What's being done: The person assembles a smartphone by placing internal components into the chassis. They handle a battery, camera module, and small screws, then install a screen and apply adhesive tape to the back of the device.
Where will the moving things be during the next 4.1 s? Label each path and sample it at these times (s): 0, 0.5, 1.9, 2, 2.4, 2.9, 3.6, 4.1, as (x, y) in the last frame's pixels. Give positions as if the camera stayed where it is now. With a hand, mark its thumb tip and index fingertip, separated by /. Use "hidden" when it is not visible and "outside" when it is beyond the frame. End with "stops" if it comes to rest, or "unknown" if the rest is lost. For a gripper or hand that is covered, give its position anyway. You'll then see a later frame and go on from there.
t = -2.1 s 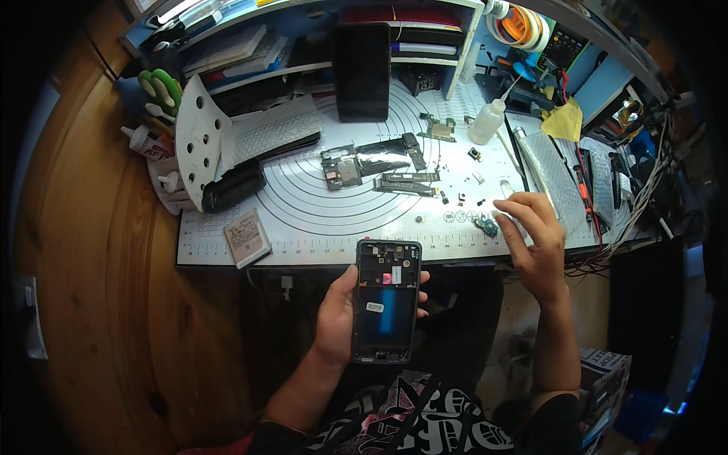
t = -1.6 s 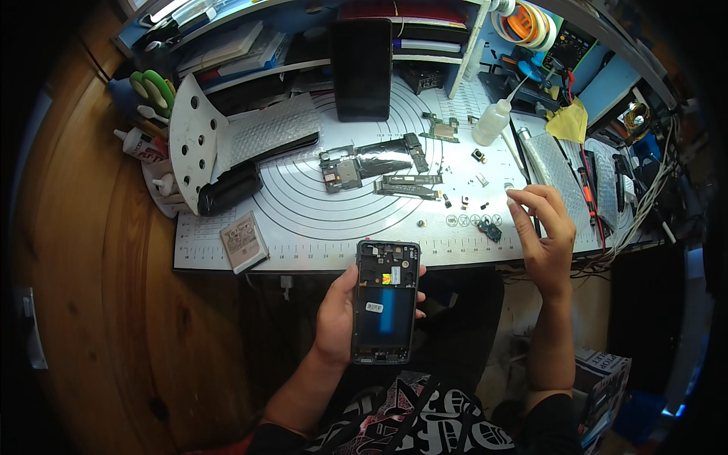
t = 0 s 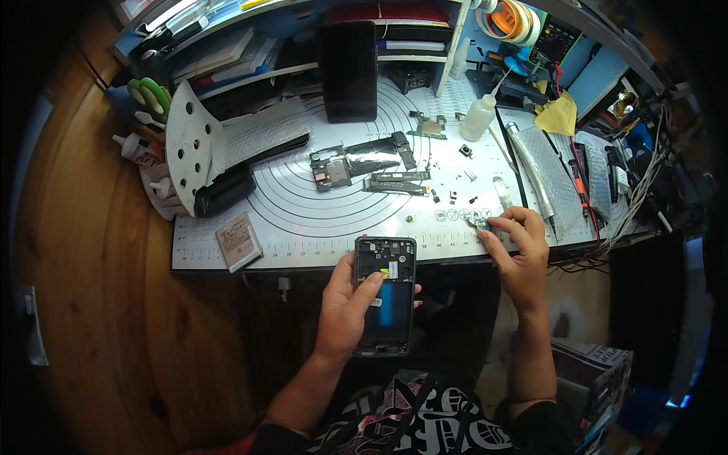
left hand: (377, 275)/(381, 250) (367, 274)/(378, 250) (357, 276)/(369, 252) stops
right hand: (485, 236)/(494, 223) (479, 205)/(481, 195) (436, 225)/(434, 213) (435, 228)/(434, 216) (427, 252)/(428, 245) stops

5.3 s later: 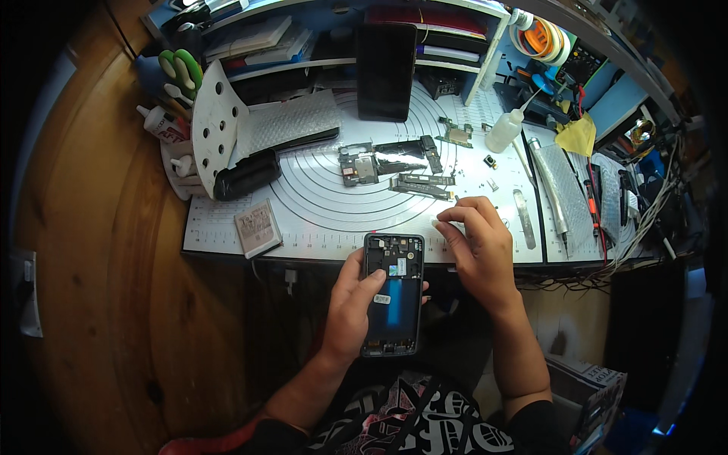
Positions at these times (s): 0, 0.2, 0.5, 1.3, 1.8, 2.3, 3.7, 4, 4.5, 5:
small round vibration motor: (436, 222) (436, 237) (436, 247) (432, 256) (428, 267) (415, 270) (413, 262) hidden hidden hidden
right hand: (443, 226)/(446, 222) (441, 248)/(444, 237) (445, 255)/(440, 244) (439, 266)/(437, 251) (437, 273)/(435, 260) (422, 278)/(421, 263) (421, 269)/(422, 259) (434, 281)/(430, 271) (434, 294)/(419, 273) (437, 288)/(426, 265)

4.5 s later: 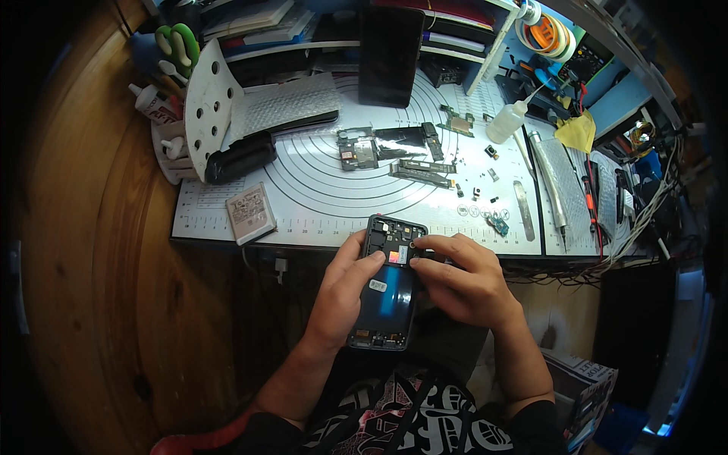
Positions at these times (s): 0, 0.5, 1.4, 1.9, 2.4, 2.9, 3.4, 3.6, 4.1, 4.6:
left hand: (375, 252)/(390, 233) (379, 251)/(395, 233) (389, 274)/(398, 235) (390, 271)/(397, 234) (381, 265)/(399, 233) (377, 261)/(400, 231) (367, 260)/(394, 229) (363, 257)/(391, 228) stops
right hand: (433, 284)/(420, 262) (437, 278)/(427, 254) (509, 213)/(513, 208) (529, 218)/(533, 213) (516, 230)/(519, 222) (517, 232)/(520, 226) (518, 229)/(520, 222) (518, 229)/(521, 223) (522, 234)/(525, 228) (524, 235)/(527, 231)

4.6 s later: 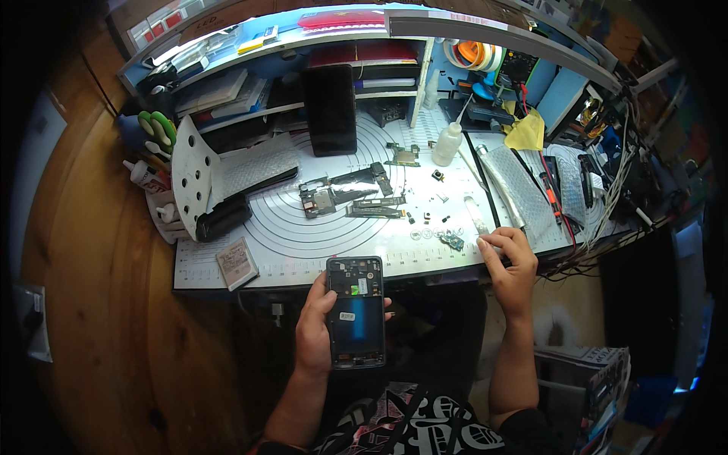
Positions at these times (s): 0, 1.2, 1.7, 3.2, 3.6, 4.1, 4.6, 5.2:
open black smartphone chassis: (357, 313) (346, 314) (356, 316) (364, 323) stops
green motherboard with metal shield: (404, 155) (403, 151) (369, 265) (364, 293) stops
left hand: (328, 291)/(349, 263) (319, 298)/(342, 266) (328, 299)/(354, 267) (336, 310)/(352, 271) (334, 311)/(348, 273) (338, 312)/(348, 273) (361, 316)/(349, 274) (355, 316)/(349, 274)
right hand: (483, 245)/(486, 240) (408, 146)/(422, 137) (388, 258)/(394, 242) (379, 315)/(381, 264) (376, 316)/(379, 281) (378, 316)/(379, 287) (382, 314)/(383, 284) (381, 316)/(384, 283)

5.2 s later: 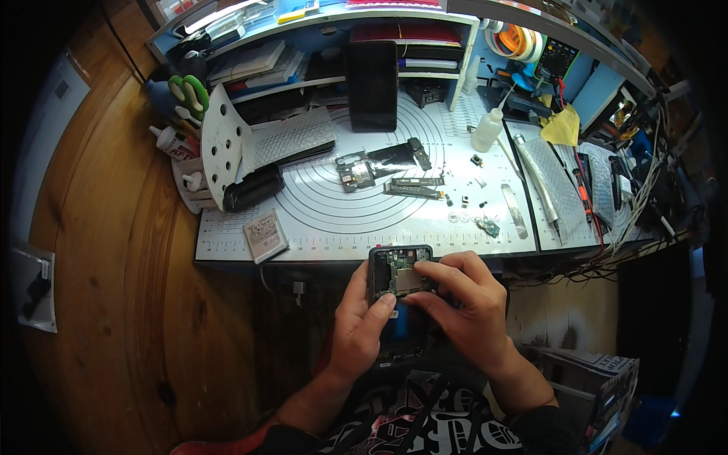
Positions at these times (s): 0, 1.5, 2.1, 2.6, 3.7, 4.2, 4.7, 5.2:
open black smartphone chassis: (399, 307) (400, 314) (409, 318) (417, 326) (427, 323) (423, 326) (421, 324) (409, 315)
green motherboard with metal shield: (405, 274) (405, 279) (416, 290) (424, 299) (433, 295) (430, 298) (427, 296) (416, 282)
left hand: (388, 296)/(384, 252) (385, 297)/(383, 256) (406, 298)/(399, 274) (401, 303)/(401, 270) (395, 318)/(399, 278) (398, 318)/(399, 280) (397, 312)/(398, 276) (404, 315)/(394, 260)
right hand: (414, 298)/(421, 263) (422, 301)/(424, 260) (425, 294)/(424, 289) (433, 295)/(433, 297) (443, 294)/(440, 285) (442, 301)/(439, 292) (438, 298)/(438, 294) (428, 287)/(422, 282)

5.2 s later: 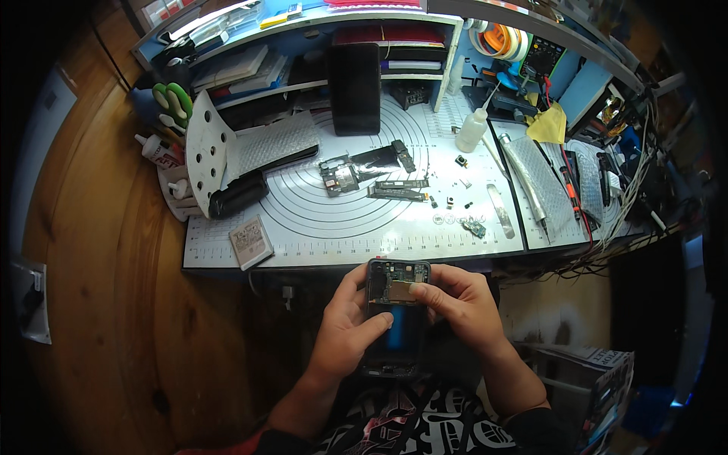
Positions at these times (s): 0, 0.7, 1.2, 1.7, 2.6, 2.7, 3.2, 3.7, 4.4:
open black smartphone chassis: (396, 318) (379, 296) (382, 297) (394, 324) stops
green motherboard with metal shield: (402, 286) (379, 262) (384, 263) (408, 297) (413, 302) hidden hidden hidden (407, 294)
small square black camera module: (449, 201) (449, 201) (448, 200) (389, 285) (391, 299) (392, 299) (391, 301) (389, 300) (384, 298)
left hand: (391, 318)/(379, 263) (371, 293)/(357, 249) (374, 292)/(364, 249) (391, 313)/(401, 269) (387, 301)/(403, 273) (389, 300)/(402, 272) (386, 305)/(397, 270) (387, 306)/(395, 271) (390, 321)/(390, 269)
right hand: (414, 290)/(408, 284) (461, 208)/(464, 200) (458, 201)/(462, 198) (413, 298)/(405, 288) (412, 309)/(406, 293) (411, 310)/(405, 294) (411, 309)/(401, 294) (407, 310)/(401, 293) (419, 327)/(400, 304)

